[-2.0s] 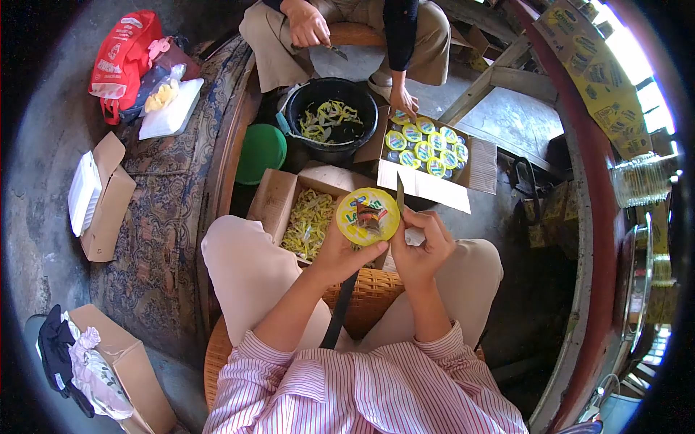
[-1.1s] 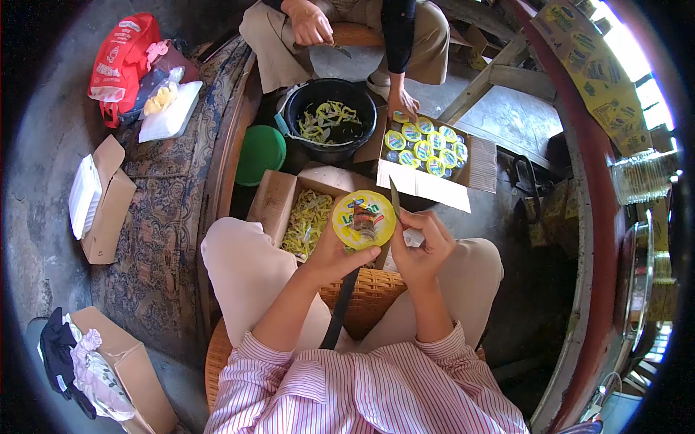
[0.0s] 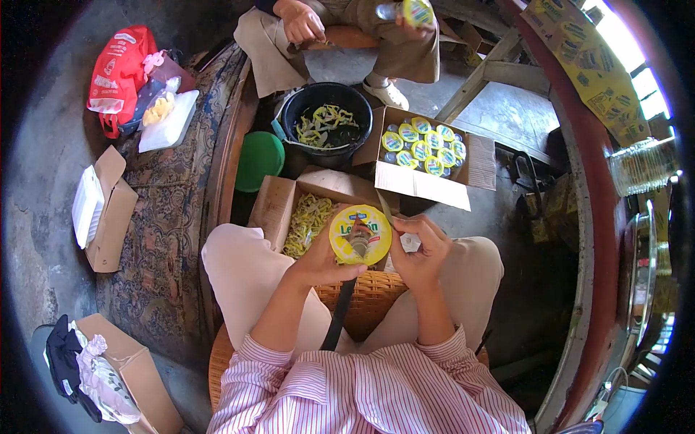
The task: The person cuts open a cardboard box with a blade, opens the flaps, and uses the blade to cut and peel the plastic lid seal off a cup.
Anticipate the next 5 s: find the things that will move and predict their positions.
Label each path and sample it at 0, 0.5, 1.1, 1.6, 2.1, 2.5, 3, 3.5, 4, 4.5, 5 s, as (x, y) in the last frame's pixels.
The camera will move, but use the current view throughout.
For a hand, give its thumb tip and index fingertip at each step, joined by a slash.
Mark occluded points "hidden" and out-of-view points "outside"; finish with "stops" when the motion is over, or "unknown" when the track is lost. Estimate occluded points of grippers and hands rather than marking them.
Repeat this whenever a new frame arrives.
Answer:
clear plastic cup with yellow lid seal: (361, 235) (356, 220) (361, 223) (356, 222) (355, 222) (357, 228) (356, 235) (353, 238) (353, 233) (313, 194) (277, 185)
small knife blade: (388, 213) (388, 208) (393, 206) (388, 210) (387, 208) (388, 210) (384, 213) (380, 215) (389, 208) (391, 190) (380, 198)
left hand: (364, 269)/(360, 211) (375, 245)/(346, 197) (374, 250)/(356, 200) (368, 249)/(350, 199) (373, 248)/(353, 199) (374, 258)/(357, 205) (372, 263)/(362, 211) (368, 270)/(364, 214) (364, 266)/(363, 211) (331, 218)/(313, 185) (301, 204)/(269, 173)
right hand: (393, 228)/(397, 225) (392, 222)/(398, 220) (395, 222)/(401, 217) (390, 224)/(394, 221) (391, 224)/(395, 221) (390, 225)/(396, 222) (388, 228)/(393, 226) (386, 230)/(390, 228) (391, 223)/(396, 221) (389, 212)/(401, 191) (386, 214)/(389, 200)

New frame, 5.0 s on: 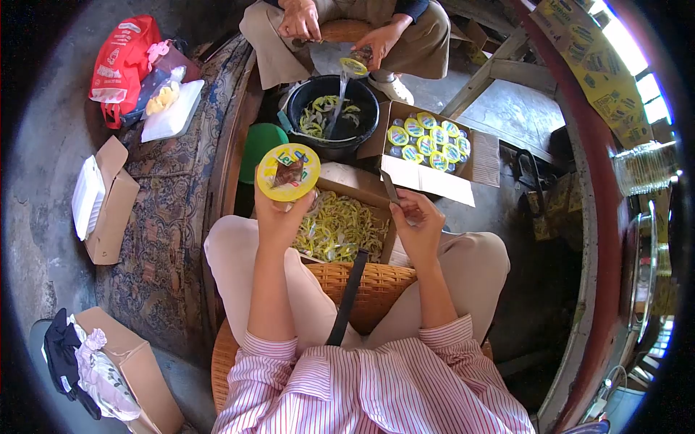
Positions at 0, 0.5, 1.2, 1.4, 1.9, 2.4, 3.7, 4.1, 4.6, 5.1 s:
clear plastic cup with yellow lid seal: (288, 174) (267, 170) (265, 182) (265, 183) (262, 180) (303, 179) (357, 211) (358, 207) (359, 209) (359, 218)
small knife blade: (391, 190) (370, 196) (331, 182) (331, 174) (342, 232) (376, 190) (371, 203) (370, 203) (370, 207) (368, 212)
cardboard box of yellow plastic strips: (332, 224) (330, 213) (323, 207) (319, 199) (319, 198) (315, 214) stops
left hand: (312, 193)/(279, 162) (293, 185)/(257, 159) (288, 189)/(254, 172) (290, 194)/(256, 170) (285, 193)/(254, 170) (319, 199)/(297, 162) (366, 236)/(357, 196) (366, 231)/(357, 193) (369, 236)/(362, 199) (366, 248)/(369, 219)
right hand: (396, 206)/(400, 192) (379, 208)/(380, 195) (336, 183)/(343, 170) (331, 183)/(333, 181) (352, 229)/(331, 202) (384, 204)/(377, 188) (391, 205)/(386, 196) (389, 198)/(384, 187) (387, 206)/(380, 187) (388, 210)/(384, 196)

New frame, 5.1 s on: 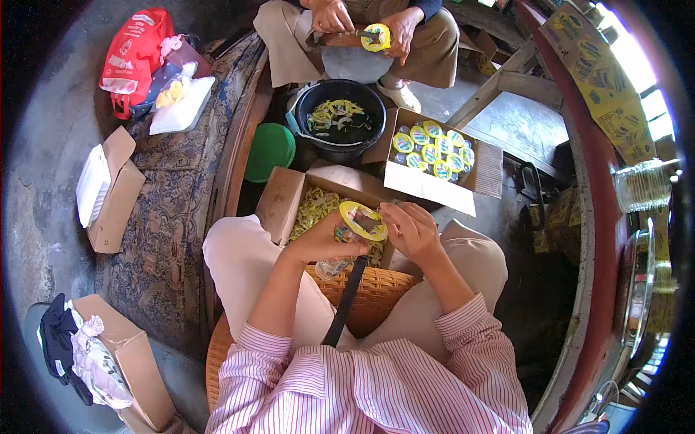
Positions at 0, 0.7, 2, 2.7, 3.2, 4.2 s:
small knife blade: (370, 217) (373, 207) (373, 212) (379, 217) (385, 210) (378, 209)
left hand: (366, 252)/(370, 224) (369, 233)/(360, 197) (366, 245)/(365, 200) (372, 257)/(372, 213) (368, 253)/(370, 209) (374, 239)/(364, 202)
right hand: (390, 216)/(386, 202) (392, 207)/(389, 193) (401, 212)/(395, 191) (390, 226)/(387, 198) (395, 218)/(397, 191) (393, 213)/(389, 188)

